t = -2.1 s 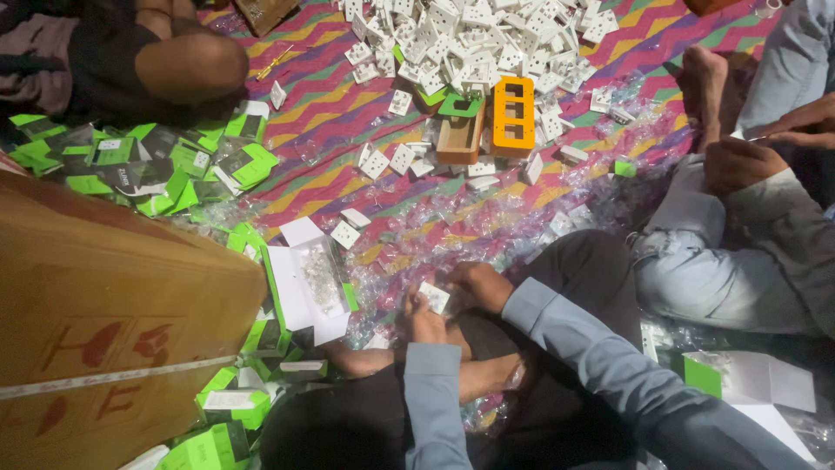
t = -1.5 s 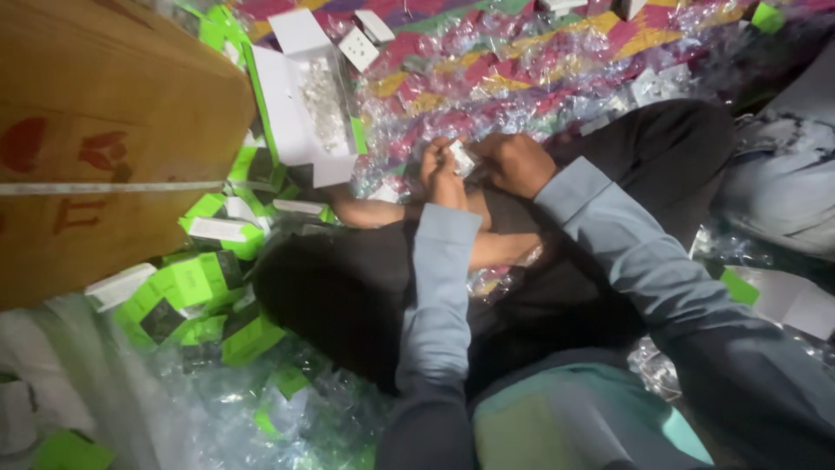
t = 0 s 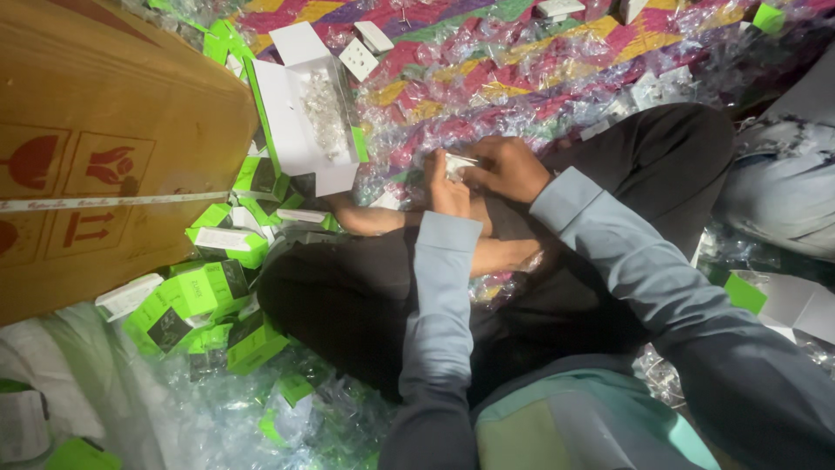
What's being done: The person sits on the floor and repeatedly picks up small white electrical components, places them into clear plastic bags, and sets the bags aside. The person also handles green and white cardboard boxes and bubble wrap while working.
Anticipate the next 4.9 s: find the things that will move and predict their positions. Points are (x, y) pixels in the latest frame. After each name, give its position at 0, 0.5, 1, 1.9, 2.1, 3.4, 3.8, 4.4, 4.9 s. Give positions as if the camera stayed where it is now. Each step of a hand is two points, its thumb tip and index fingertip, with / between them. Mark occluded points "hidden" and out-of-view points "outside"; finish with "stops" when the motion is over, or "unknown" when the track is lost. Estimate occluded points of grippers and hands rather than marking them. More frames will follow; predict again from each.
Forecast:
white socket module: (455, 167) (461, 169) (460, 172) (448, 177) (450, 179) (449, 166) (462, 168) (466, 166) (473, 166)
left hand: (437, 152)/(438, 151) (448, 152)/(452, 149) (436, 154)/(446, 154) (429, 164)/(432, 160) (439, 177)/(432, 151) (425, 157)/(436, 144) (450, 159)/(445, 151) (471, 167)/(463, 140) (474, 171)/(475, 130)
right hand: (468, 171)/(469, 157) (475, 174)/(476, 166) (471, 180)/(476, 170) (453, 174)/(456, 161) (461, 174)/(463, 173) (463, 160)/(465, 157) (466, 148)/(466, 141) (479, 126)/(489, 142) (502, 98)/(502, 108)

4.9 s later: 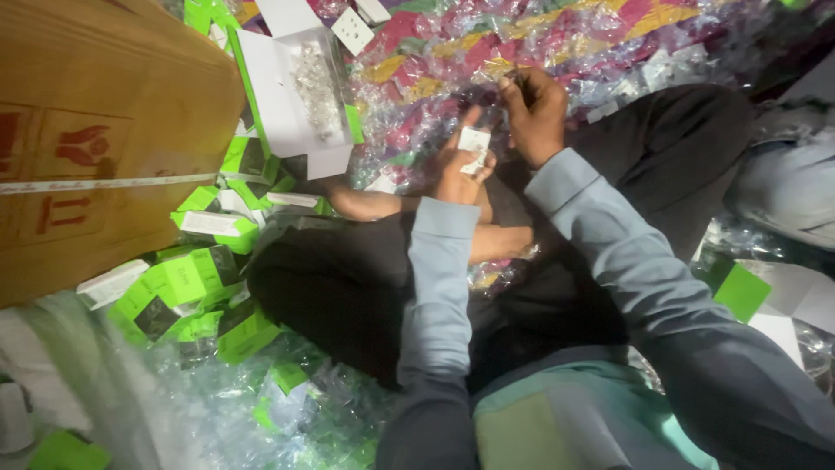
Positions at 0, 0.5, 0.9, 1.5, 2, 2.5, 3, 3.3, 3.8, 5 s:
white socket module: (474, 149) (442, 151) (446, 147) (442, 160) (461, 142) hidden hidden hidden hidden hidden
white socket module: outside outside outside outside outside (607, 13) (565, 54) (540, 78) (455, 140) (458, 133)
left hand: (475, 154)/(477, 111) (449, 142)/(437, 115) (442, 137)/(433, 110) (430, 126)/(443, 116) (408, 139)/(452, 108) (448, 134)/(460, 120) (446, 133)/(460, 117) (471, 127)/(492, 115) (455, 137)/(448, 122) (476, 135)/(469, 128)
right hand: (507, 75)/(507, 86) (554, 52)/(574, 40) (456, 148)/(462, 127) (433, 150)/(433, 137) (464, 167)/(453, 121) outside outside (561, 109)/(548, 75) (504, 141)/(490, 125) (493, 151)/(499, 144)

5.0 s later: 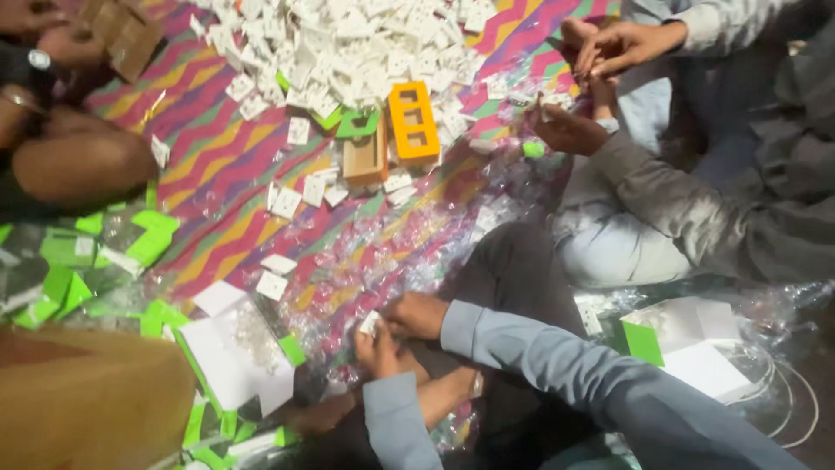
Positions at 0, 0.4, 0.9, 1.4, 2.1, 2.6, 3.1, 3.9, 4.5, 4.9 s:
white socket module: (370, 322) (370, 325) (372, 327) (375, 325) (380, 330) (369, 330) (376, 329) (365, 335) stops
left hand: (380, 320)/(375, 317) (379, 323)/(376, 319) (374, 322)/(372, 316) (370, 324)/(367, 317) (365, 325)/(364, 316) (343, 340)/(344, 327) (345, 338)/(359, 320) (334, 348)/(341, 332) (329, 348)/(350, 323) (331, 350)/(349, 331)
right hand: (390, 331)/(392, 323) (389, 328)/(389, 323) (386, 327)/(380, 322) (386, 322)/(372, 310) (377, 314)/(378, 305) (369, 313)/(358, 292) (371, 333)/(373, 323) (383, 345)/(358, 339) (368, 342)/(358, 340) (375, 346)/(356, 346)

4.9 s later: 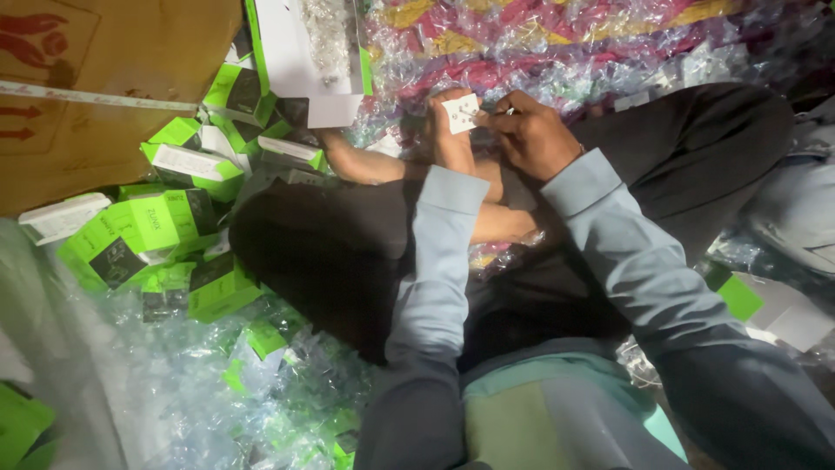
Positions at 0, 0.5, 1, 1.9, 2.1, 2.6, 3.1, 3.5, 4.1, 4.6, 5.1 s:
white socket module: (462, 114) (471, 114) (477, 127) (454, 133) (463, 133) (475, 128) (483, 134) (489, 137) (495, 140) (507, 125) (497, 117)
small yellow-handled screwdriver: (504, 112) hidden hidden (495, 116) (490, 117) (511, 102) (494, 105) (493, 107) (495, 108) (528, 82) (528, 77)
left hand: (427, 102)/(456, 93) (435, 101)/(467, 90) (445, 91)/(477, 106) (439, 94)/(467, 109) (411, 97)/(439, 101) (388, 106)/(413, 94) (451, 95)/(474, 102) (454, 98)/(474, 103) (476, 99)/(480, 107) (491, 97)/(492, 103) (513, 134)/(508, 102)
right hand: (496, 132)/(477, 118) (495, 131)/(478, 112) (491, 143)/(478, 106) (496, 125)/(503, 133) (493, 132)/(500, 124) (503, 112)/(520, 112) (501, 122)/(503, 106) (503, 126)/(502, 115) (512, 133)/(510, 121) (532, 102)/(528, 91) (529, 98)/(529, 84)

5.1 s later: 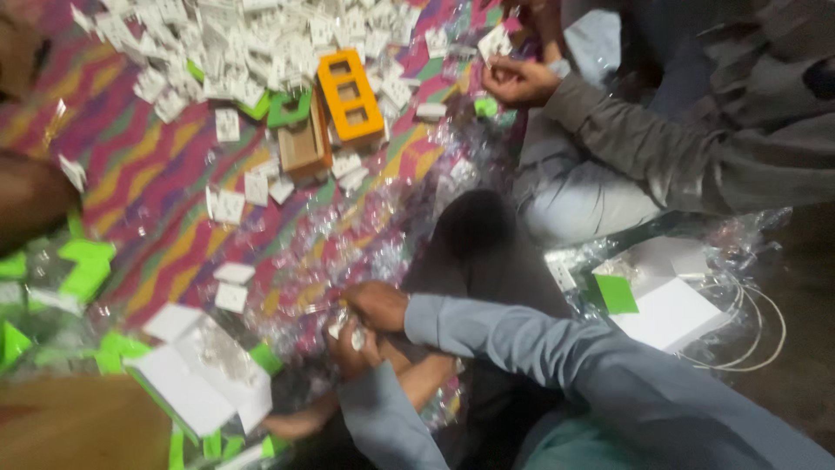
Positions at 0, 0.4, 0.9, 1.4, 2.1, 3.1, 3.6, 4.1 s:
white socket module: (346, 330) (343, 327) (343, 334) (327, 352) (338, 346) (340, 347) (350, 349) (341, 352)
small yellow-handled screwdriver: (336, 303) (335, 301) (334, 298) (330, 353) (324, 329) (327, 332) (327, 321) hidden
left hand: (370, 326)/(350, 313) (361, 329)/(346, 318) (348, 335)/(340, 312) (324, 332)/(320, 322) (316, 340)/(316, 321) (315, 337)/(316, 334) (322, 332)/(333, 326) (315, 343)/(321, 333)
right hand: (350, 309)/(344, 301) (344, 306)/(335, 300) (337, 305)/(335, 300) (335, 359)/(325, 346) (329, 336)/(324, 322) (329, 341)/(324, 333) (333, 326)/(328, 320) (351, 356)/(338, 327)

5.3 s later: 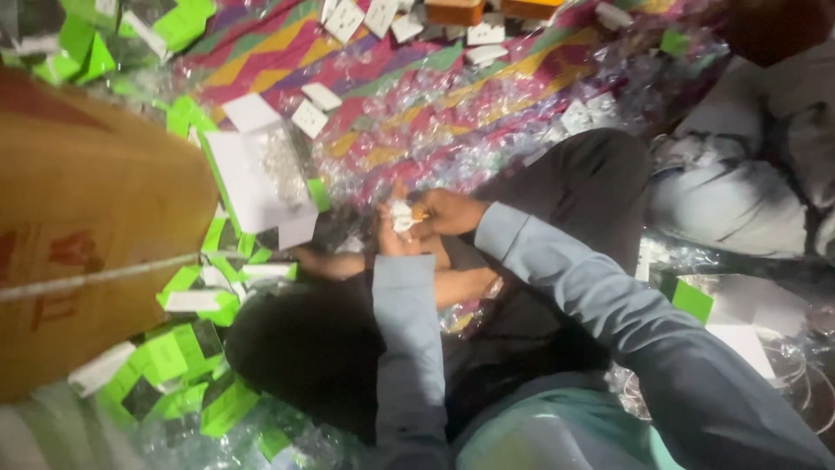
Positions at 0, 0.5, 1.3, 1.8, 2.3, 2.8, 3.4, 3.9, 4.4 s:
white socket module in clear wrap: (485, 55) (485, 55) (483, 52) (481, 50) (602, 201) outside (792, 253) (568, 259) (550, 270)
left hand: (384, 204)/(395, 188) (376, 187)/(388, 175) (398, 214)/(389, 204) (400, 235)/(384, 220) (363, 394)/(352, 380) (285, 446)/(230, 454) (290, 434)/(258, 440) (291, 430)/(262, 437) (297, 404)/(267, 414)
right hand: (413, 235)/(410, 226) (490, 59)/(502, 51) (493, 52)/(482, 25) (466, 68)/(481, 53) (604, 245)/(622, 255) (798, 331)/(817, 331) (779, 380)/(810, 360) (578, 337)/(595, 325) (550, 355)/(558, 332)

